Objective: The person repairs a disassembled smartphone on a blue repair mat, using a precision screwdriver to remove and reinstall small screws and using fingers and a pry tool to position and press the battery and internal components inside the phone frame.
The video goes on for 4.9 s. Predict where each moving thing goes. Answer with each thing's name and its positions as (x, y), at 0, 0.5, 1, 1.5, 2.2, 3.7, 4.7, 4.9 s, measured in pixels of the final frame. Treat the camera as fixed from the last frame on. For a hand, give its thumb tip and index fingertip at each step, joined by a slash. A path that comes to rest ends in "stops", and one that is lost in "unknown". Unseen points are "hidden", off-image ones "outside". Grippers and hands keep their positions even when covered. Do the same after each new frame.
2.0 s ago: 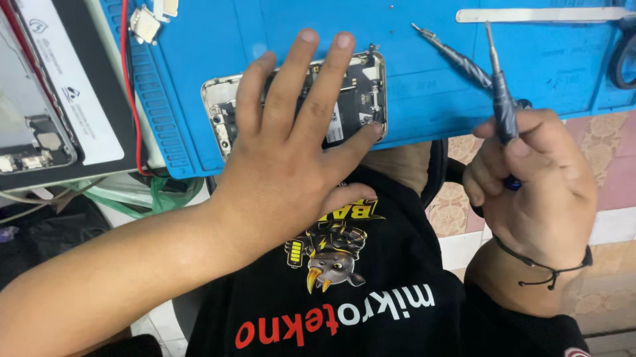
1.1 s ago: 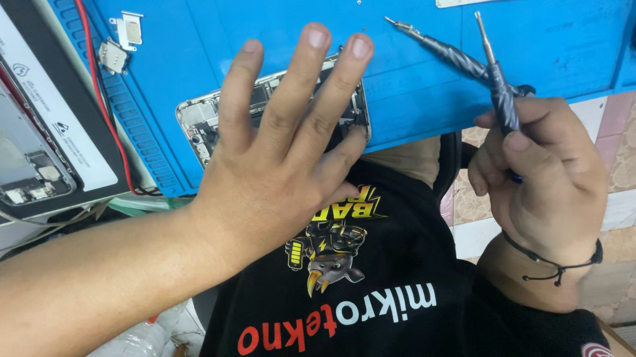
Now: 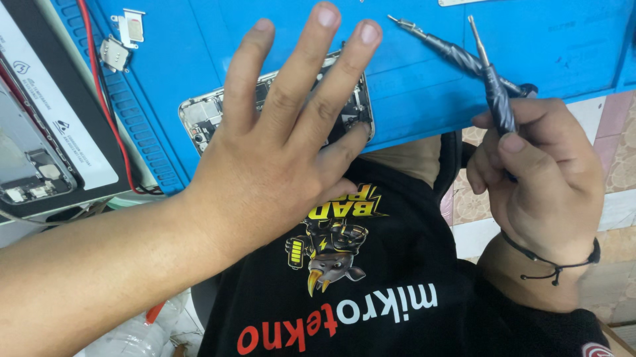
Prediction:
opened smartphone with black battery: (278, 117) (278, 117) (278, 117) (274, 116) (256, 116) (255, 108) stops
precision screwdriver with blue cap: (496, 98) (493, 100) (493, 101) (422, 113) (377, 80) (346, 26) (352, 26) outside
left hand: (347, 199)/(350, 132) (345, 201)/(351, 132) (345, 214)/(354, 136) (254, 199)/(172, 138) (218, 170)/(98, 103) (203, 148)/(97, 79) (199, 152)/(78, 76) (202, 156)/(82, 81)
right hand: (511, 139)/(490, 119) (507, 142)/(488, 120) (504, 144)/(485, 124) (386, 143)/(397, 139) (328, 107)/(335, 112) (285, 43)/(323, 53) (281, 37)/(323, 46) outside

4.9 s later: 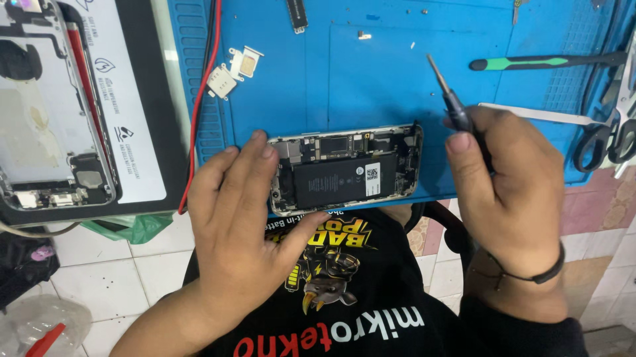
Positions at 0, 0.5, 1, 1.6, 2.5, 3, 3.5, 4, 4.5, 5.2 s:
opened smartphone with black battery: (345, 170) (352, 181) (354, 176) (356, 169) (361, 166) (357, 162) (359, 160) stops
precision screwdriver with blue cap: (459, 114) (347, 117) (345, 104) (355, 97) stops
left hand: (321, 216)/(267, 149) (330, 226)/(278, 163) (335, 221)/(279, 156) (333, 220)/(283, 155) (336, 217)/(286, 151) (334, 212)/(286, 145) (336, 210)/(288, 144) (339, 209)/(292, 141) (341, 207)/(294, 139) (345, 207)/(297, 142)
right hand: (455, 132)/(459, 125) (375, 144)/(368, 119) (407, 140)/(395, 128) (405, 166)/(384, 148) (420, 170)/(386, 134) (417, 159)/(383, 129) (421, 161)/(386, 130) (431, 159)/(392, 125) (426, 155)/(394, 121) (423, 156)/(393, 125)

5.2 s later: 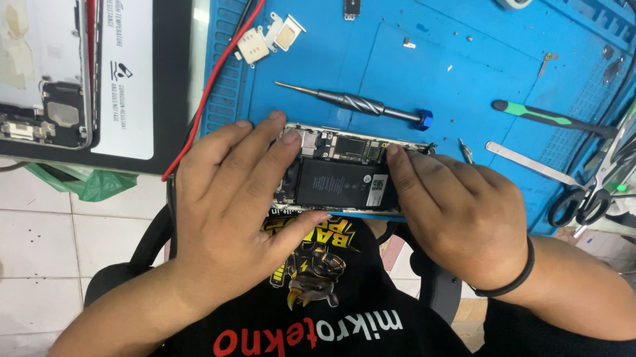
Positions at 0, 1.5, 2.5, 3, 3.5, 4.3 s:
opened smartphone with black battery: (352, 171) (350, 191) (343, 193) (350, 198) (351, 195) (344, 177)
precision screwdriver with blue cap: (356, 102) (356, 102) (356, 102) (358, 106) (524, 154) (471, 199)
left hand: (323, 216)/(291, 137) (321, 231)/(288, 159) (314, 233)/(282, 160) (319, 236)/(288, 166) (321, 233)/(291, 167) (318, 224)/(291, 150)
right hand: (413, 181)/(393, 144) (407, 193)/(393, 170) (396, 162)/(409, 160) (408, 152)/(412, 139) (562, 189)/(569, 180) (416, 173)/(433, 173)

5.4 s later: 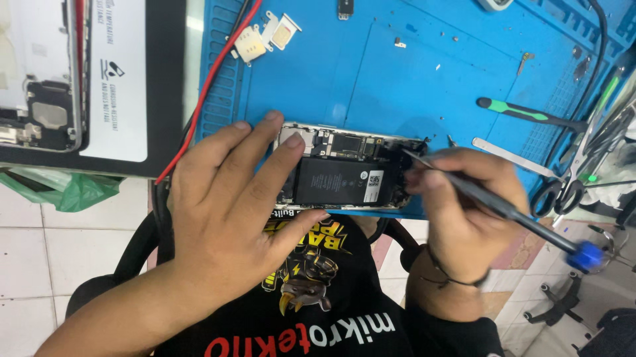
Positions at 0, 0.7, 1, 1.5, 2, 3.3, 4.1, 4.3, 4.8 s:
opened smartphone with black battery: (347, 167) (357, 204) (355, 196) (352, 174) (350, 165) (345, 150) (342, 155) (347, 152) (341, 157)
precision screwdriver with blue cap: (492, 201) (338, 105) (317, 115) stops
left hand: (320, 216)/(293, 142) (322, 236)/(259, 166) (317, 230)/(274, 160) (321, 211)/(281, 134) (322, 204)/(280, 123) (312, 192)/(275, 108) (311, 200)/(270, 116) (311, 201)/(271, 117) (306, 203)/(266, 122)
right hand: (434, 169)/(447, 162) (382, 143)/(397, 120) (425, 156)/(434, 140) (424, 187)/(406, 160) (417, 179)/(404, 148) (375, 194)/(410, 153) (371, 200)/(417, 155) (377, 207)/(427, 160) (395, 212)/(413, 194)

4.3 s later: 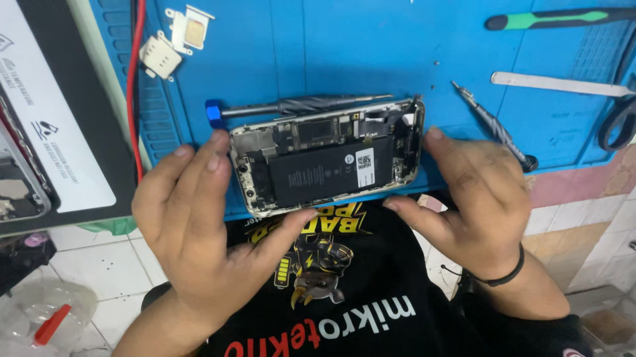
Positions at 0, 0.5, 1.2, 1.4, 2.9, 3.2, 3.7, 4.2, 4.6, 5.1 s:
opened smartphone with black battery: (326, 157) (322, 162) (340, 161) (340, 158) (338, 166) (341, 167) (347, 170) (345, 168) (349, 172) (351, 172)
left hand: (306, 212)/(217, 151) (302, 215)/(218, 156) (313, 211)/(241, 155) (310, 212)/(246, 152) (315, 217)/(251, 166) (319, 218)/(255, 168) (325, 220)/(263, 171) (325, 219)/(261, 168) (329, 217)/(264, 173) (328, 220)/(263, 176)
right hand: (385, 200)/(433, 136) (410, 199)/(426, 177) (436, 343)/(435, 326) (442, 345)/(443, 333) (433, 184)/(419, 170) (446, 194)/(420, 178) (463, 204)/(432, 188) (469, 198)/(427, 180) (465, 206)/(442, 182) (455, 211)/(432, 193)

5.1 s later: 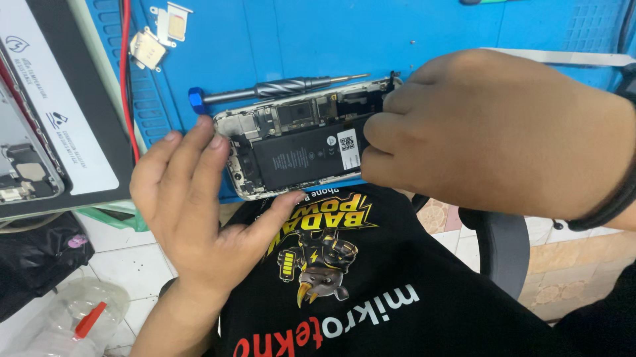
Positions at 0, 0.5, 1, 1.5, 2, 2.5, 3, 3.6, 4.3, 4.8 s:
opened smartphone with black battery: (311, 139) (310, 138) (311, 137) (315, 139) (315, 140) (310, 142) (303, 148) (299, 151) (300, 149) (300, 146)
left hand: (296, 190)/(220, 141) (295, 190)/(219, 141) (297, 189)/(228, 143) (298, 193)/(235, 148) stops
right hand: (425, 178)/(399, 160) (434, 173)/(399, 154) (437, 162)/(411, 146) (417, 171)/(407, 159) (411, 165)/(405, 159) (429, 178)/(409, 151) (414, 179)/(381, 159) (411, 162)/(386, 158) (392, 166)/(386, 146) (410, 160)/(393, 148)

